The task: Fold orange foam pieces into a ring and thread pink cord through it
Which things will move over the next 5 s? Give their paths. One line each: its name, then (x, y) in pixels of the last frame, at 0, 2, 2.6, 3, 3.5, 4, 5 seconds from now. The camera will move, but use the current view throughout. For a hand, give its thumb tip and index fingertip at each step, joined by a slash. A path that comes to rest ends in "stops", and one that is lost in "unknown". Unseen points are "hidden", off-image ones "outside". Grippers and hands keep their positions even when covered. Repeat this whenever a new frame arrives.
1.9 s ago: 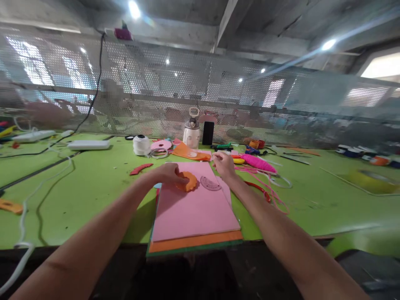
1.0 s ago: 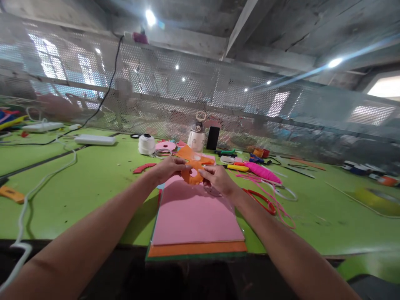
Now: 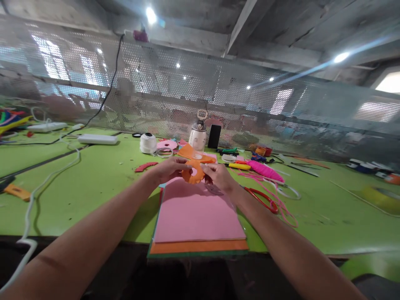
orange foam ring: (193, 172) (186, 178) stops
pink cord piece: (277, 197) (277, 197) (277, 197) (287, 183) (305, 159) (269, 182) (209, 159)
left hand: (192, 168)/(193, 169) (188, 171)/(187, 172) (185, 170)/(184, 172) (186, 171)/(184, 173) (185, 171)/(184, 173) (185, 171)/(185, 174) (199, 153)/(204, 160)
right hand: (200, 164)/(202, 176) (258, 176)/(259, 173) (273, 185)/(274, 183) unknown

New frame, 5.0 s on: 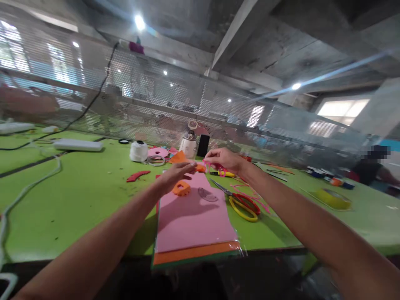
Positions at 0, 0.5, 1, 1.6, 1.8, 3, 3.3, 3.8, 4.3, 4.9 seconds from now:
pink cord piece: (209, 169) (197, 169) (204, 170) (201, 175) (212, 197) (245, 218) stops
short pink cord piece: hidden hidden hidden hidden hidden hidden (236, 185) (237, 164) (222, 150) (209, 152)
left hand: (196, 163)/(198, 169) (191, 163)/(187, 170) (190, 166)/(187, 171) (178, 156)/(177, 160) (179, 155)/(178, 158) (196, 173)/(197, 177) (193, 179)/(196, 176) (198, 172)/(199, 173) (191, 163)/(192, 168) (180, 155)/(182, 156)
right hand: (203, 161)/(207, 162) (199, 163)/(205, 168) (221, 173)/(224, 174) (239, 189)/(242, 195) (245, 208)/(249, 215) unknown

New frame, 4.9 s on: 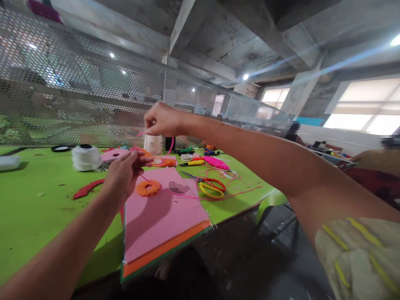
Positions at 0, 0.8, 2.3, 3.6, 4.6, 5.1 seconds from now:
short pink cord piece: (171, 145) (188, 161) (199, 175) (182, 159) (214, 174) (214, 174)
left hand: (140, 154)/(143, 154) (152, 160)/(157, 162) (156, 164)/(158, 167) (159, 165)/(164, 169) stops
right hand: (148, 132)/(150, 134) (175, 152)/(179, 153) (198, 170)/(198, 169) (172, 143)/(173, 147) (217, 173)/(217, 171) (225, 163)/(226, 160)

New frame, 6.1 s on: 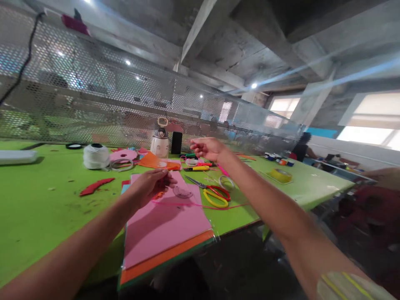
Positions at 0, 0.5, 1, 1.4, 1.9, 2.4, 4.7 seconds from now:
long pink cord: (199, 152) (168, 177) (179, 181) (169, 199) (163, 199) (163, 203) (150, 180)
left hand: (169, 172)/(172, 177) (153, 160)/(153, 162) (146, 155)/(144, 158) (153, 157)/(151, 163) (162, 159)/(159, 168) (170, 166)/(171, 176) (143, 153)/(146, 147)
right hand: (195, 143)/(194, 143) (178, 174)/(175, 180) (210, 185)/(210, 189) (217, 177)/(223, 186) (168, 167)/(167, 171) (171, 163)/(173, 169) (193, 170)/(197, 175)

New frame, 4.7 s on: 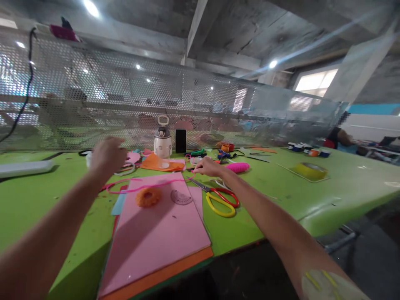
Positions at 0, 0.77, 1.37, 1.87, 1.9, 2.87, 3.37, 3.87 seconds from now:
red and yellow scissors: (217, 197) (217, 197) (220, 195) (241, 199) (240, 197) (231, 201) (226, 202) (226, 202)
long pink cord: (144, 186) (132, 186) (131, 185) (130, 184) (130, 184) (165, 182) (172, 180) (172, 182)
left hand: (134, 157)/(136, 150) (190, 170)/(185, 174) (186, 169)/(182, 174) unknown
right hand: (194, 171)/(199, 176) (215, 165)/(213, 166) (222, 204)/(214, 193) (240, 211)/(237, 206) (239, 210)/(235, 204) unknown

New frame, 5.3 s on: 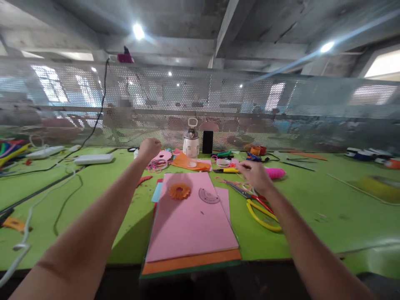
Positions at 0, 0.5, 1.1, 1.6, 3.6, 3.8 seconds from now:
long pink cord: (194, 164) (197, 184) (205, 191) (195, 233) (177, 246) (177, 246)
left hand: (165, 144)/(163, 141) (192, 157)/(194, 163) (198, 173)/(196, 177) (164, 154)/(167, 162) (176, 157)/(174, 160) (176, 158)/(174, 160)
right hand: (236, 166)/(236, 170) (191, 163)/(191, 167) (198, 172)/(202, 176) (209, 171)/(211, 175) (250, 181)/(252, 177) (250, 178)/(253, 173)

